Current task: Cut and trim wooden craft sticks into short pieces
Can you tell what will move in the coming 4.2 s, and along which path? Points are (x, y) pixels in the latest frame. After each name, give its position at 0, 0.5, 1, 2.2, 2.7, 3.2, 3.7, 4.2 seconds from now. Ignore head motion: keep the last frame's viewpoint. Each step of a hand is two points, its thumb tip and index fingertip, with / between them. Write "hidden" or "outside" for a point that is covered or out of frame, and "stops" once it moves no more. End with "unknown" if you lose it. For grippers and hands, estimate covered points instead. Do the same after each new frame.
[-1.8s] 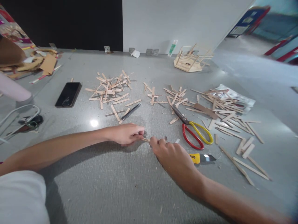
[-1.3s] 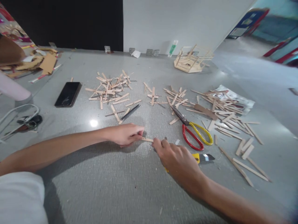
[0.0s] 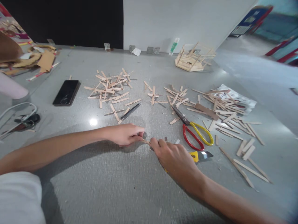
wooden craft stick: (144, 141) (144, 141) (144, 140) (146, 140) (152, 128) (154, 121) (160, 141) (168, 149)
scissors with red and yellow handles: (188, 123) (188, 123) (188, 123) (188, 123) (188, 123) (209, 109) (201, 157) (212, 166)
left hand: (143, 140)/(137, 140) (143, 140)/(137, 141) (143, 139)/(137, 140) (144, 140)/(138, 142) (152, 126)/(145, 126) (155, 106)/(148, 121) (174, 129)/(156, 142) (192, 156)/(171, 156)
right hand: (161, 146)/(156, 149) (163, 146)/(157, 150) (164, 146)/(157, 149) (184, 133)/(178, 133) (193, 133)/(191, 129) (182, 118)/(188, 129) (170, 147)/(167, 158) (171, 154)/(167, 159)

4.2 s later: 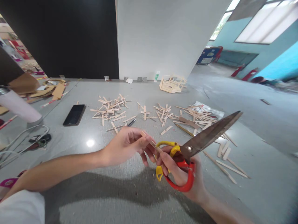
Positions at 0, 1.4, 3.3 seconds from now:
wooden craft stick: (155, 146) (150, 148) (157, 164)
scissors with red and yellow handles: (183, 156) (161, 170) (167, 177)
left hand: (161, 141)/(157, 150) (158, 158)/(156, 126) (165, 176)/(156, 141)
right hand: (158, 151)/(158, 158) (164, 188)/(149, 180) (170, 207)/(150, 190)

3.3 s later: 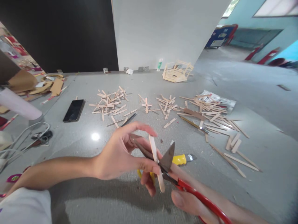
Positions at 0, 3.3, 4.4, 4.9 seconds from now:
wooden craft stick: (156, 163) (159, 161) (153, 138) (159, 145)
scissors with red and yellow handles: (169, 175) (167, 175) (181, 149) (185, 144)
left hand: (165, 177)/(156, 137) (164, 171)/(160, 135) (147, 129)/(141, 127) (156, 147)/(154, 143)
right hand: (172, 208)/(151, 188) (154, 206)/(147, 211) (168, 148)/(157, 156) (163, 147)/(166, 167)

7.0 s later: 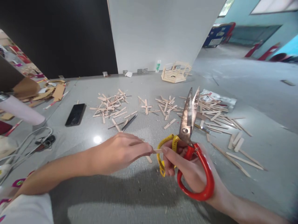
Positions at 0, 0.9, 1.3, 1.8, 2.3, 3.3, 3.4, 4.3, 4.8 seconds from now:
wooden craft stick: (156, 151) (153, 151) (154, 150) (153, 148) (158, 147) (129, 142) (128, 147) (126, 151) (125, 153)
scissors with red and yellow handles: (184, 140) (186, 139) (186, 141) (189, 141) (192, 141) (167, 173) (167, 174) (166, 177) (164, 176)
left hand: (148, 153)/(149, 156) (152, 153)/(152, 157) (154, 153)/(152, 164) (156, 154)/(157, 147) (154, 148)/(151, 148) (137, 132)/(125, 137) (138, 137)/(125, 141) (139, 141)/(125, 146) (140, 142)/(124, 148)
right hand: (159, 144)/(162, 159) (160, 142)/(167, 165) (160, 143)/(164, 164) (164, 143)/(165, 163) (168, 141)/(167, 163) (160, 184)/(167, 189) (160, 187)/(168, 189) (157, 188)/(166, 190) (154, 184)/(160, 184)

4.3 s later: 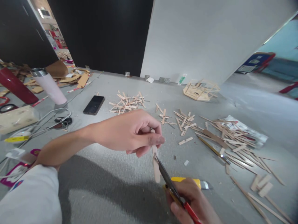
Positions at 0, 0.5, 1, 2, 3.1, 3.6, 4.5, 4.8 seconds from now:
wooden craft stick: (155, 156) (155, 158) (159, 160) (174, 164) (175, 168) (177, 174) (181, 172) (183, 174)
scissors with red and yellow handles: (178, 196) (175, 194) (174, 193) (182, 195) (179, 194) (179, 194) (185, 191) (186, 191)
left hand: (174, 150)/(154, 150) (174, 152)/(153, 152) (181, 152)/(158, 153) (192, 159)/(171, 157) (182, 169)/(183, 157) (189, 191)/(189, 159) (196, 193)/(187, 158) (195, 197)/(181, 160)
right hand: (167, 204)/(173, 210) (165, 199)/(168, 200) (164, 198)/(169, 204) (179, 207)/(173, 211) (181, 210)/(163, 205) (180, 211)/(168, 200) (188, 207)/(162, 202) (190, 203)/(162, 200)

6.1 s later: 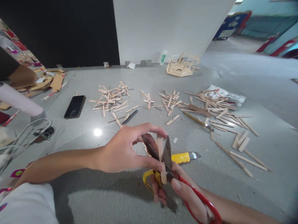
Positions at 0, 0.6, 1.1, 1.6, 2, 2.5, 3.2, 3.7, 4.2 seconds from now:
wooden craft stick: (162, 159) (161, 161) (162, 151) (157, 146) (158, 145) (162, 152) (158, 150) (158, 150) (160, 145)
scissors with red and yellow handles: (169, 174) (169, 174) (169, 170) (167, 163) (188, 149) (181, 147) (178, 145) (176, 143) (191, 140)
left hand: (170, 180)/(166, 140) (170, 179)/(167, 140) (168, 164)/(158, 126) (167, 156)/(153, 174) (166, 155)/(147, 169) (163, 161)/(153, 178) (160, 160)/(142, 166) (157, 162)/(142, 168) (153, 151)/(149, 155)
right hand: (171, 180)/(155, 191) (170, 179)/(155, 194) (175, 176)/(157, 185) (168, 169)/(157, 179) (164, 148)/(162, 153) (157, 151)/(161, 160) (155, 146)/(161, 159) (158, 143)/(164, 163) (167, 138)/(169, 157)

